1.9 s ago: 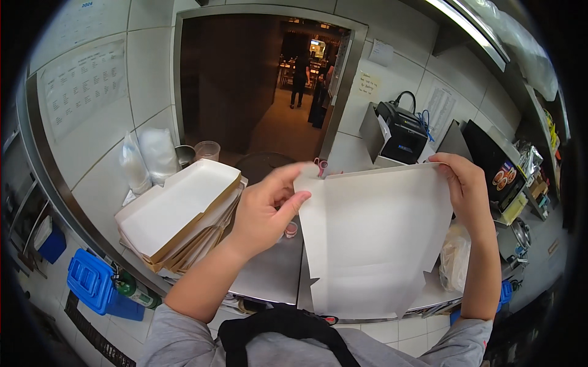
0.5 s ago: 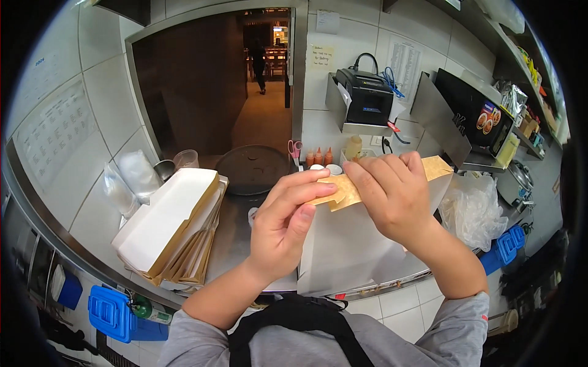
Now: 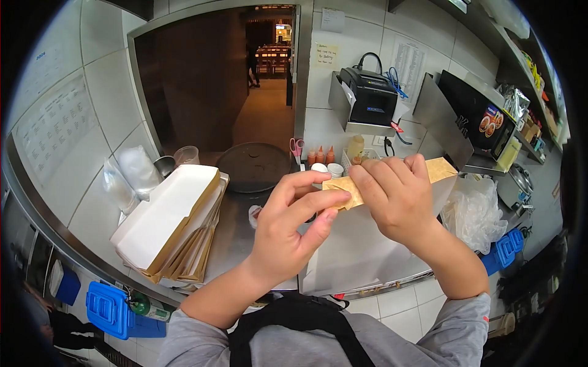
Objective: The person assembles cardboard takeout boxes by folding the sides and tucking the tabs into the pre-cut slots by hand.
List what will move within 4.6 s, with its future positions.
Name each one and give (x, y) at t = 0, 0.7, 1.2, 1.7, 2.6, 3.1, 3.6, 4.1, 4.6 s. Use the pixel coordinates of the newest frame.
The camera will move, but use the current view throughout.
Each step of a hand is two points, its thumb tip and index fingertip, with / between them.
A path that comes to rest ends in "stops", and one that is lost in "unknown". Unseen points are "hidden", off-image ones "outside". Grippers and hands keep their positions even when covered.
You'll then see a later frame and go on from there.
white and tan cardboard takeout box: (365, 234) (359, 233) (350, 226) (347, 222) (354, 223) (352, 224) (352, 224) (352, 219) (359, 221)
left hand: (330, 213)/(341, 195) (328, 202)/(332, 186) (330, 173)/(328, 169) (333, 164)/(327, 162) (330, 192)/(340, 183) (342, 200)/(346, 189) (338, 201)/(343, 191) (320, 196)/(332, 180) (333, 196)/(340, 182)
right hand: (363, 186)/(358, 167) (358, 191)/(357, 179) (355, 173)/(354, 167) (348, 173)/(351, 166) (366, 197)/(367, 187) (357, 187)/(365, 178) (353, 183)/(354, 170) (354, 186)/(351, 180) (356, 188)/(358, 178)

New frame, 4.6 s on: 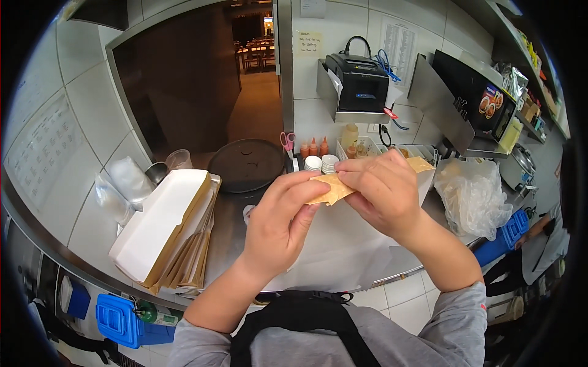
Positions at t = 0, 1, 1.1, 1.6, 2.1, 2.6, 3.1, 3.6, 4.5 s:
white and tan cardboard takeout box: (347, 228) (341, 232) (340, 235) (334, 239) (344, 242) (360, 241) (359, 242) (364, 226) (287, 292)
left hand: (315, 202)/(323, 186) (312, 206)/(313, 182) (318, 210)/(314, 185) (306, 207)/(311, 189) (323, 214)/(327, 201) (347, 228)/(344, 207) (353, 218)/(344, 169) (305, 246)/(264, 189) (210, 329)/(208, 316)
right hand: (343, 189)/(344, 179) (348, 204)/(344, 182) (348, 209)/(343, 189) (340, 215)/(339, 197) (361, 210)/(359, 193) (365, 225)/(369, 211) (364, 222)/(367, 212) (398, 134)/(380, 117) (379, 190)/(372, 185)

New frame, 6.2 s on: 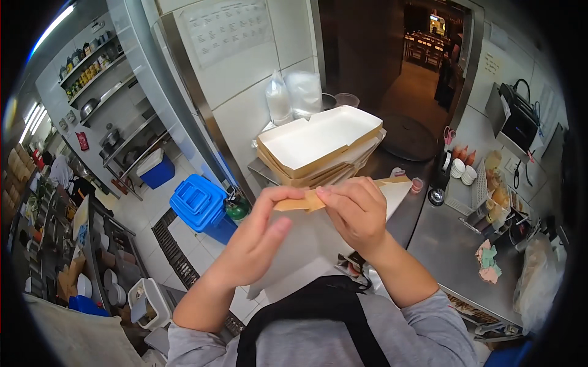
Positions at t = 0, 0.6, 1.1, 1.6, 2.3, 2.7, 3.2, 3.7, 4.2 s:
white and tan cardboard takeout box: (317, 237) (380, 240) (389, 246) (405, 201) (349, 230) (315, 236) (313, 237) (328, 239) (357, 242)
left hand: (290, 219)/(297, 186) (338, 219)/(341, 206) (363, 212)/(361, 193) (315, 184)/(266, 137) (374, 187)/(394, 157) (375, 198)/(378, 184) (382, 214)/(390, 176) (403, 202)/(394, 187) (402, 198)/(410, 174)
right hand: (324, 203)/(317, 189) (365, 211)/(365, 195) (380, 220)/(376, 198) (480, 157)/(480, 167) (431, 182)/(414, 160) (438, 206)/(421, 188) (436, 212)/(428, 192) (426, 214)/(429, 211) (435, 209)/(443, 206)

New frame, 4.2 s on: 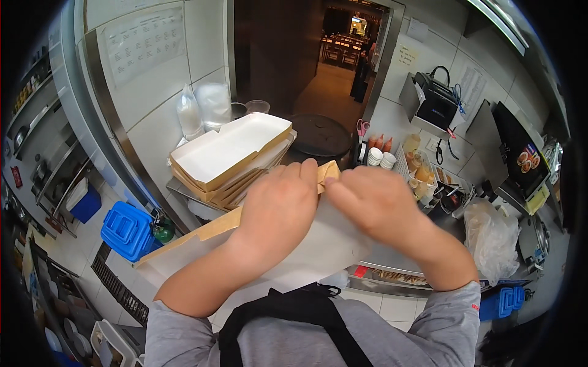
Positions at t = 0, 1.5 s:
white and tan cardboard takeout box: (266, 243) (245, 136)
left hand: (306, 194)/(310, 170) outside
right hand: (339, 198)/(346, 194) (277, 139)/(279, 139)

